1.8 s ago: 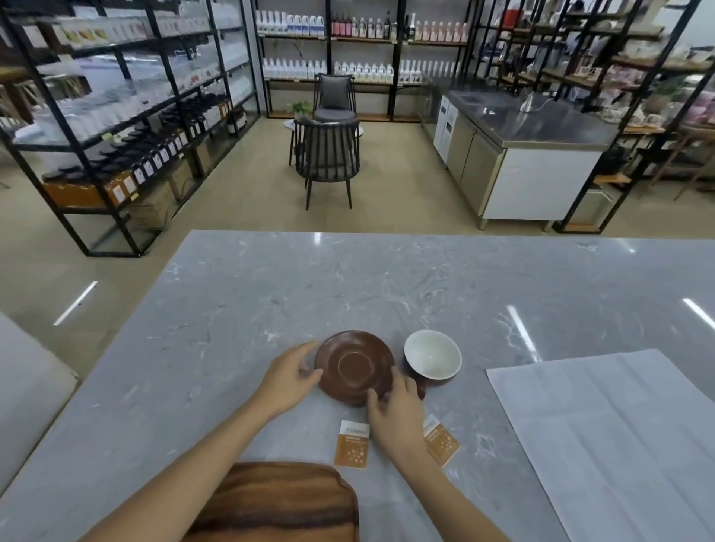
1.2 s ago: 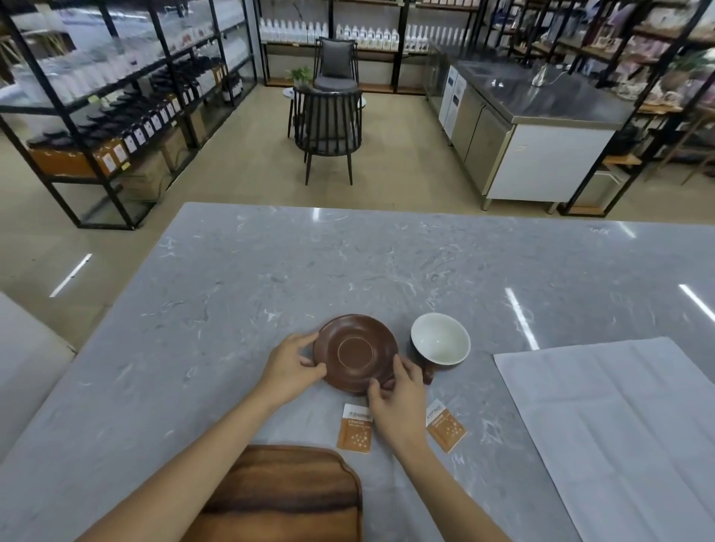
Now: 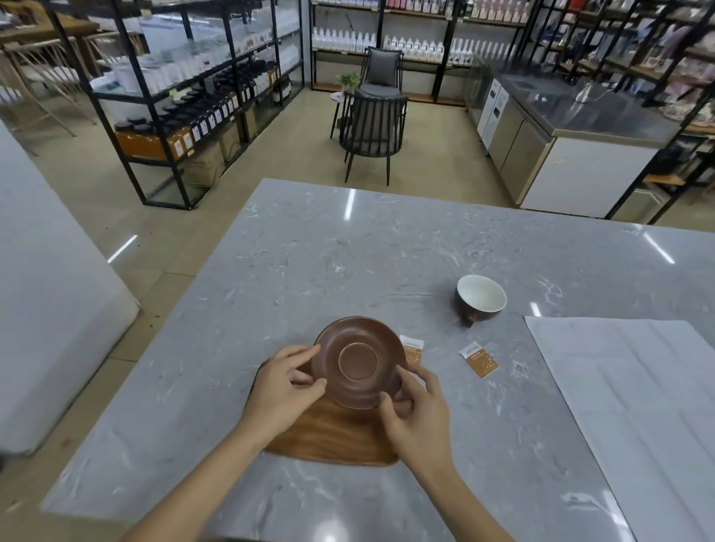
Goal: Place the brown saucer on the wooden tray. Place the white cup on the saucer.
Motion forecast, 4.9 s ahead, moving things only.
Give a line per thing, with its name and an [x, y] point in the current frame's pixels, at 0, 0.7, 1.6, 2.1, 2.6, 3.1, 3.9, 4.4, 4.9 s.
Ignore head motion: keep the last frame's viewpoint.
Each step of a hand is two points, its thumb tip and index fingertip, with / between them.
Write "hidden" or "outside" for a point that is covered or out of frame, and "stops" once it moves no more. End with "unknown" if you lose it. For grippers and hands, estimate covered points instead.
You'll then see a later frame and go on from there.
brown saucer: [359, 361] [347, 399] [346, 398] [345, 398] [341, 414] stops
white and brown cup: [479, 297] [479, 297] [479, 297] [479, 297] [479, 297] [479, 297] [481, 295] [476, 293] [448, 298]
left hand: [326, 383]/[322, 347] [311, 425]/[307, 385] [336, 439]/[315, 370] [335, 437]/[314, 370] [348, 387]/[341, 344] [423, 301]/[422, 278] [473, 303]/[470, 277] [467, 304]/[469, 272] [442, 312]/[438, 272]
right hand: [383, 397]/[393, 370] [371, 439]/[381, 410] [343, 443]/[376, 390] [345, 442]/[376, 390] [404, 394]/[414, 371] [481, 320]/[472, 321] [470, 316]/[457, 317] [467, 320]/[455, 320] [443, 330]/[427, 334]

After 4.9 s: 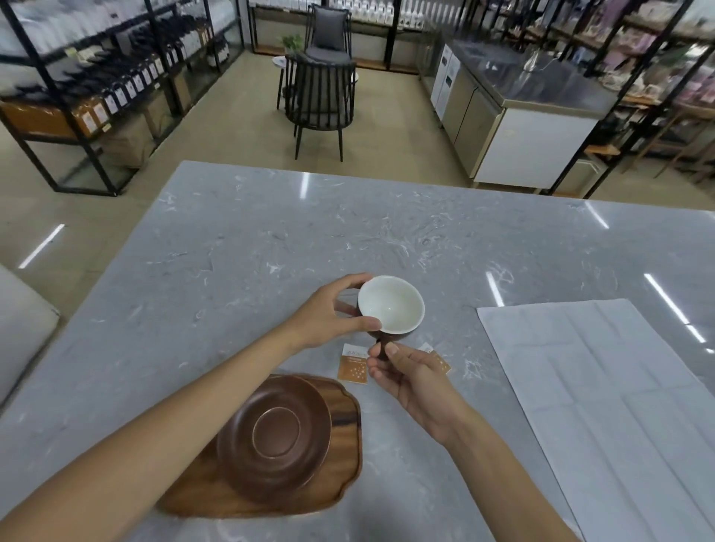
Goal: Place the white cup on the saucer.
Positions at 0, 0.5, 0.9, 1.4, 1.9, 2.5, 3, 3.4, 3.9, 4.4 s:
white and brown cup: [390, 306] [327, 360] [295, 408] [269, 431] [263, 433] [267, 431] [267, 429] [270, 430] [271, 423] [271, 424]
left hand: [382, 325]/[378, 276] [318, 390]/[312, 320] [282, 441]/[278, 368] [258, 468]/[248, 390] [251, 469]/[244, 390] [245, 483]/[239, 390] [245, 474]/[239, 390] [248, 473]/[241, 394] [247, 466]/[233, 390] [246, 467]/[232, 400]
right hand: [385, 345]/[366, 352] [322, 414]/[302, 422] [292, 465]/[274, 476] [269, 486]/[254, 499] [259, 489]/[239, 503] [298, 464]/[301, 416] [289, 469]/[299, 403] [290, 471]/[301, 406] [289, 464]/[309, 393] [283, 471]/[302, 409]

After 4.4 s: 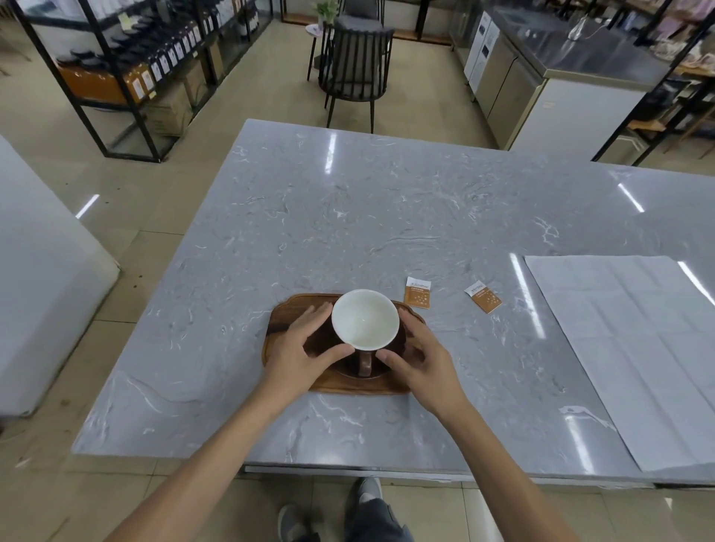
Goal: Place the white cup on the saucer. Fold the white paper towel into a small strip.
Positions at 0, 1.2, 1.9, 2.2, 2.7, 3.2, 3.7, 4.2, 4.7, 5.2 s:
white paper towel: [631, 349] [631, 349] [631, 349] [631, 349] [631, 349] [600, 347] [616, 352] [602, 346] [546, 355] [540, 364]
left hand: [348, 350]/[331, 303] [343, 345]/[335, 300] [523, 417]/[530, 388] [645, 489]/[643, 445] [659, 488]/[654, 484] [618, 427]/[617, 423] [642, 382]/[635, 375] [605, 277]/[621, 281] [529, 271]/[527, 273] [523, 278]/[531, 273]
right hand: [380, 352]/[394, 307] [395, 358]/[407, 317] [564, 414]/[556, 394] [662, 455]/[648, 434] [696, 517]/[684, 476] outside outside outside outside [700, 332]/[703, 333]

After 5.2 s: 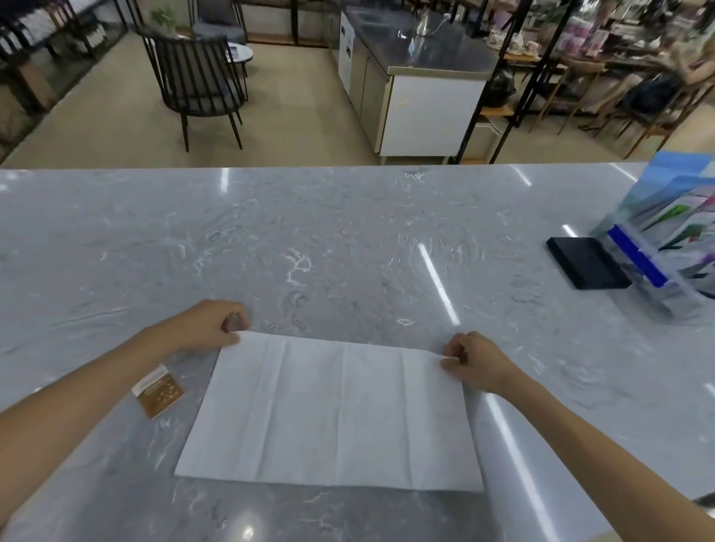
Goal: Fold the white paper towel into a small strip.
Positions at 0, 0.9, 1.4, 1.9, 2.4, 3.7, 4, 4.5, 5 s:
white paper towel: [338, 411] [343, 317] [348, 287] [361, 311] [375, 344] [367, 408] stops
left hand: [235, 341]/[242, 333] [194, 304]/[200, 291] [192, 284]/[194, 266] [200, 309]/[204, 292] [200, 359]/[207, 340] [241, 370]/[251, 358] [335, 385]/[328, 369] [336, 413]/[319, 374] [308, 425]/[279, 387]
right hand: [448, 361]/[453, 360] [477, 249]/[474, 248] [496, 236]/[496, 235] [518, 263]/[512, 260] [548, 308]/[538, 305] [460, 337]/[466, 332] [396, 364]/[393, 350] [355, 410]/[357, 370] [439, 407]/[449, 365]

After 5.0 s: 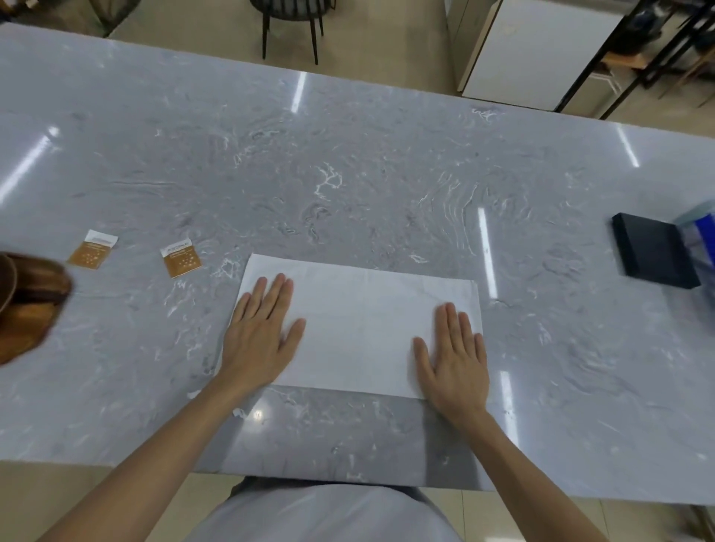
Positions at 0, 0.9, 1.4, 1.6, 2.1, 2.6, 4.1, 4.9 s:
white paper towel: [357, 327] [360, 328] [374, 341] [369, 340] [363, 334] [374, 298] [340, 304] [340, 302]
left hand: [297, 320]/[282, 283] [324, 310]/[317, 279] [466, 302]/[477, 291] [462, 302]/[476, 289] [477, 291]/[482, 288] [421, 180]/[426, 174] [264, 317]/[273, 318] [264, 317]/[271, 318]
right hand: [423, 342]/[448, 309] [466, 366]/[495, 345] [487, 396]/[499, 397] [485, 391]/[495, 396] [493, 383]/[501, 388] [510, 237]/[514, 229] [372, 387]/[367, 378] [373, 389]/[370, 376]

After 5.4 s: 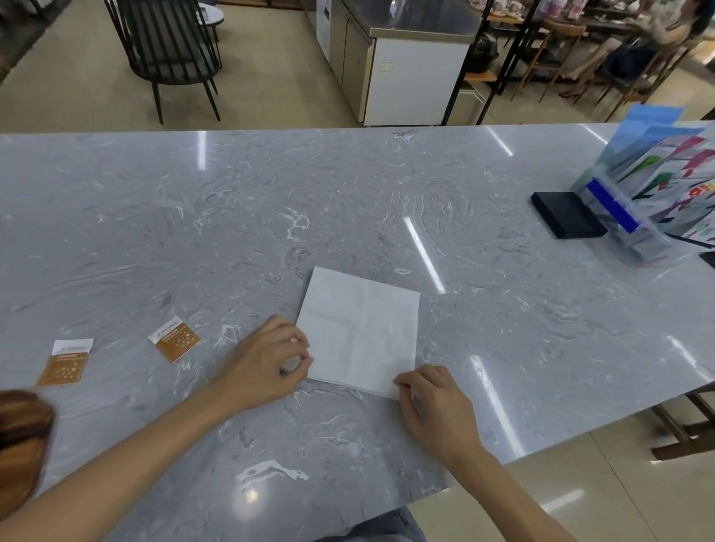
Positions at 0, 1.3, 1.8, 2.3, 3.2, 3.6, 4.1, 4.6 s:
white paper towel: [360, 331] [355, 335] [355, 336] [360, 332] [355, 228] [321, 313] [316, 369] [316, 366]
left hand: [308, 358]/[305, 363] [339, 290]/[332, 262] [389, 286]/[392, 273] [414, 305]/[411, 297] [308, 188]/[313, 184] [268, 339]/[275, 338] [255, 371]/[260, 359] [258, 349]/[257, 341]
right hand: [405, 393]/[399, 386] [412, 311]/[428, 288] [397, 379]/[419, 368] [400, 385]/[417, 379] [429, 209]/[420, 213] [405, 340]/[399, 329] [387, 351]/[380, 335] [369, 330]/[372, 320]

